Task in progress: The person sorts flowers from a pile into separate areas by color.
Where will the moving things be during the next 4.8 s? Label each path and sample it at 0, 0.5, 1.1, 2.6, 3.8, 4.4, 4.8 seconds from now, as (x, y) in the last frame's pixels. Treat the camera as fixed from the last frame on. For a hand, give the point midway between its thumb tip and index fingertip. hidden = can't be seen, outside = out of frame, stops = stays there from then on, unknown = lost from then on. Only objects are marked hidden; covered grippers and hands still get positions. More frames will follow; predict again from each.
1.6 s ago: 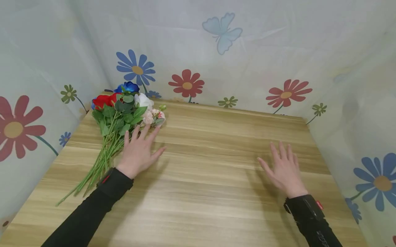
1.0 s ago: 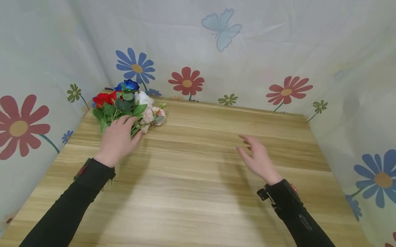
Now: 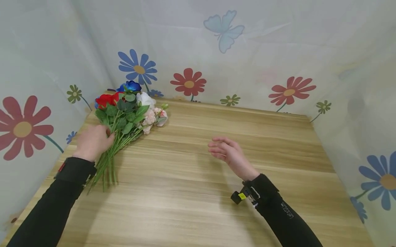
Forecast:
blue rose: (126, 104) (126, 103) (134, 92) (206, 102) (223, 114) (253, 115) (278, 120)
left hand: (117, 138) (116, 135) (127, 128) (212, 138) (208, 136) (193, 135) (183, 132)
right hand: (217, 140) (218, 142) (220, 144) (208, 161) (225, 164) (253, 161) (278, 165)

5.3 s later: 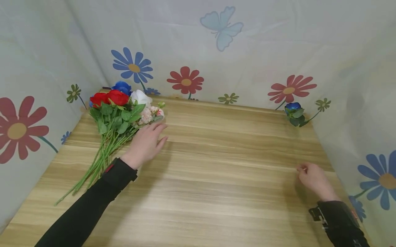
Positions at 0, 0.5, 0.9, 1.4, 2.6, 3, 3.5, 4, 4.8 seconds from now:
blue rose: (296, 123) (295, 128) (305, 134) (298, 133) (290, 130) stops
left hand: (172, 131) (170, 131) (169, 132) (168, 132) (167, 133) (163, 131) (152, 129) (136, 127) (117, 131)
right hand: (299, 166) (299, 172) (301, 170) (299, 172) (302, 168) (288, 152) (254, 139) (235, 135) (228, 136)

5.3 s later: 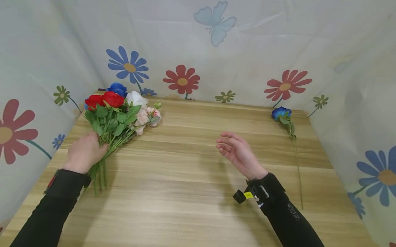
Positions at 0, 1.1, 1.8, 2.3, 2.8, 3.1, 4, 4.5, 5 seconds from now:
red rose: (111, 115) (108, 115) (112, 107) (129, 103) (154, 101) (170, 102) (189, 108) (191, 110) (194, 114)
left hand: (108, 145) (103, 147) (110, 136) (131, 131) (156, 129) (175, 131) (202, 134) (205, 136) (207, 137)
right hand: (225, 136) (221, 139) (221, 140) (220, 142) (218, 144) (217, 146) (207, 156) (206, 160) (209, 161)

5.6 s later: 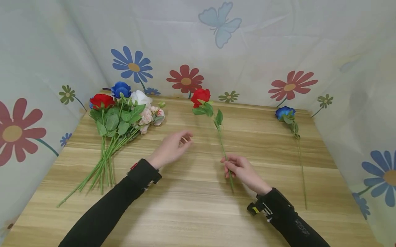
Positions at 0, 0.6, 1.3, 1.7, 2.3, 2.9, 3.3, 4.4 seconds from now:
red rose: (215, 119) (243, 120) (257, 127) stops
left hand: (196, 139) (169, 135) (164, 134) (164, 135) (162, 135) (162, 135) (161, 134) (144, 128)
right hand: (225, 162) (247, 160) (258, 160) (264, 160) (262, 161) (263, 160) (262, 157) (239, 135)

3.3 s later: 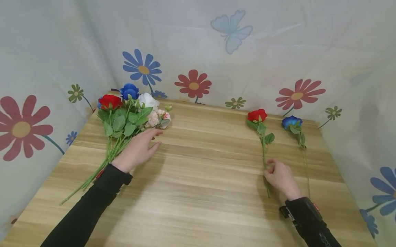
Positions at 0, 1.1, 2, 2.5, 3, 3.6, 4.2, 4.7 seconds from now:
left hand: (167, 137) (151, 130) (128, 130) (130, 137) (135, 146) (135, 146) (127, 142) (126, 140)
right hand: (268, 166) (245, 142) (221, 141) (218, 145) (218, 148) stops

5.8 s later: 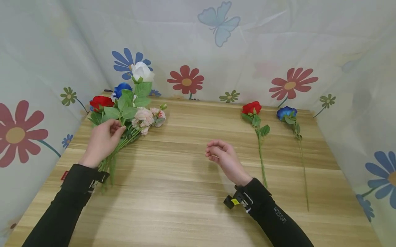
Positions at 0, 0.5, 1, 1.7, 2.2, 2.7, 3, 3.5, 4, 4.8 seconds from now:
white rose: (133, 96) (147, 95) (166, 95) (185, 98) (190, 103) (194, 107) (196, 109) (208, 113) (212, 120) (214, 123)
left hand: (130, 128) (146, 128) (167, 129) (191, 132) (198, 134) (200, 135) (198, 134) (183, 138) (179, 138) (179, 139)
right hand: (211, 146) (211, 147) (209, 152) (197, 161) (195, 163) (198, 166) (200, 166) (207, 163) (212, 163) (217, 159)

